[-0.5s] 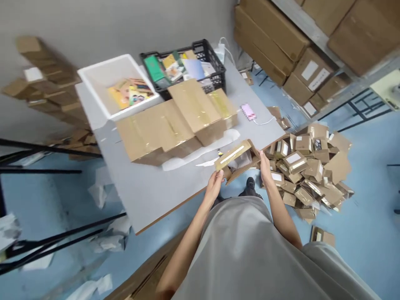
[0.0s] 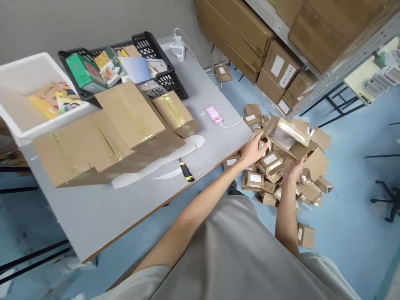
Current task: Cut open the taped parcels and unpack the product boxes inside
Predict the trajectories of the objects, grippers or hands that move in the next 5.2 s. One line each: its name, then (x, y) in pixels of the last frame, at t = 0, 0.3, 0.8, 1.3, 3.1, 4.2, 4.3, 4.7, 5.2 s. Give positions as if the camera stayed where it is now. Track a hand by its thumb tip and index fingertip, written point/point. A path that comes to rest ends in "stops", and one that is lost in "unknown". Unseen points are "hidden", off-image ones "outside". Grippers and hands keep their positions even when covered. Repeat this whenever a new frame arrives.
long taped cardboard parcel with white label: (132, 118) (132, 118) (138, 119) (110, 150) (111, 224) (89, 230) (89, 230) (110, 216) (125, 208)
left hand: (267, 144)/(265, 135) (233, 157)/(232, 153) unknown
right hand: (302, 158)/(297, 153) (260, 153)/(257, 152) (163, 130)/(172, 125) (114, 124)/(132, 116) (134, 225)/(144, 202) (111, 224)/(125, 202) (100, 221)/(118, 198) (136, 196)/(148, 185) (147, 208)/(155, 196)

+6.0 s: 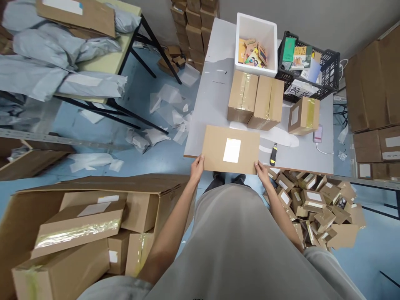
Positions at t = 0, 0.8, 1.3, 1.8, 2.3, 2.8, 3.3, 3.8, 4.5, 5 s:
long taped cardboard parcel with white label: (231, 150) (228, 146) (231, 144) (231, 142) (231, 148) (234, 149) (249, 144) (236, 140) (258, 144) (232, 144)
left hand: (202, 156)/(205, 154) (199, 151)/(199, 147) (196, 143)/(197, 141) (211, 157)/(207, 155) (205, 154)/(204, 152) (207, 154)/(210, 160) (229, 149)/(229, 150) (217, 145)/(216, 145) (233, 148)/(233, 148) (208, 149)/(206, 143)
right hand: (256, 162)/(252, 161) (261, 155)/(258, 150) (266, 148)/(261, 147) (248, 160)/(251, 157) (254, 156)/(252, 152) (260, 157)/(255, 160) (253, 147)/(261, 136) (247, 144)/(250, 132) (284, 152)/(284, 147) unknown

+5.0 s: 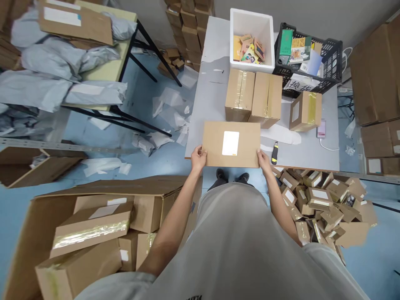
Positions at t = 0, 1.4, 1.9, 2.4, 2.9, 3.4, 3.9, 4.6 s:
long taped cardboard parcel with white label: (231, 144) (248, 136) (235, 141) (202, 131) (207, 135) (230, 136) (238, 148) (245, 144)
left hand: (207, 150)/(205, 144) (254, 162)/(249, 145) (209, 146)/(208, 143) unknown

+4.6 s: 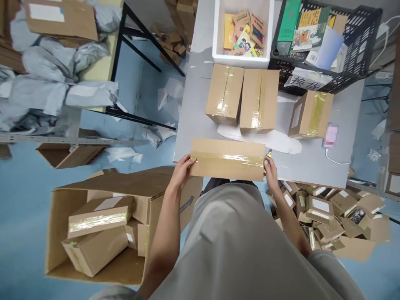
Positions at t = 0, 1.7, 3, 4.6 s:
long taped cardboard parcel with white label: (227, 159) (233, 159) (224, 153) (230, 151)
black and yellow utility knife: (269, 155) hidden (223, 157) (279, 153)
left hand: (196, 156)/(198, 153) (198, 146)/(194, 133) (206, 160)/(209, 140) (204, 154)/(202, 135)
right hand: (269, 160)/(264, 155) (266, 162)/(268, 161) (210, 159)/(214, 150) (282, 154)/(277, 152)

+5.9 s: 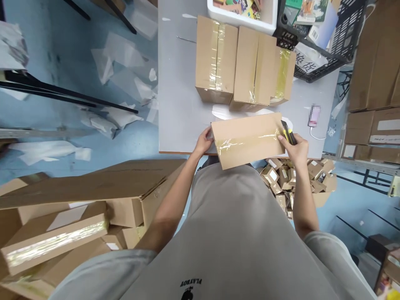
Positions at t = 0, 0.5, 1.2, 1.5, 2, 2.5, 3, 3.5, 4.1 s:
long taped cardboard parcel with white label: (248, 141) (250, 139) (247, 139) (247, 139) (247, 139) (247, 139) (233, 127) (226, 125) (223, 125)
black and yellow utility knife: (288, 133) (239, 158) (222, 154) (220, 152) (222, 159) (294, 144) (271, 133) (266, 137) (262, 128)
left hand: (218, 134)/(216, 124) (224, 127)/(224, 120) (225, 126)/(226, 120) (225, 126)/(227, 120) (223, 125)/(226, 120) (221, 118)/(218, 113) (215, 110)/(211, 101) (259, 130)/(257, 122) (255, 131)/(257, 122)
right hand: (281, 135)/(285, 141) (239, 165)/(238, 150) (222, 167)/(227, 147) (222, 169)/(225, 145) (228, 183)/(228, 160) (290, 150)/(290, 149) (269, 138)/(264, 133) (267, 144)/(265, 127) (263, 144)/(260, 124)

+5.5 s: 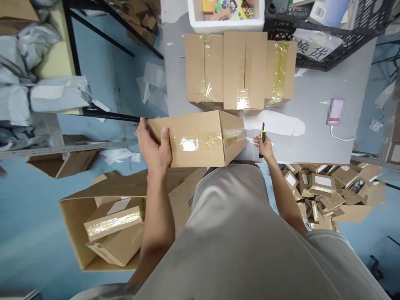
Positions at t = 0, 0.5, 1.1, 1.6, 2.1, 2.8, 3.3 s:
long taped cardboard parcel with white label: (197, 139) (225, 144) (235, 142) (226, 145) (225, 144) (233, 143) (234, 142)
black and yellow utility knife: (262, 138) (277, 139) (281, 141) (215, 147) (212, 147) (249, 141) (285, 139)
right hand: (257, 132)/(256, 137) (271, 141)/(269, 140) (272, 143)/(278, 135) (213, 152)/(218, 146) (214, 150)/(218, 146) (255, 142)/(253, 141) (291, 140)/(286, 139)

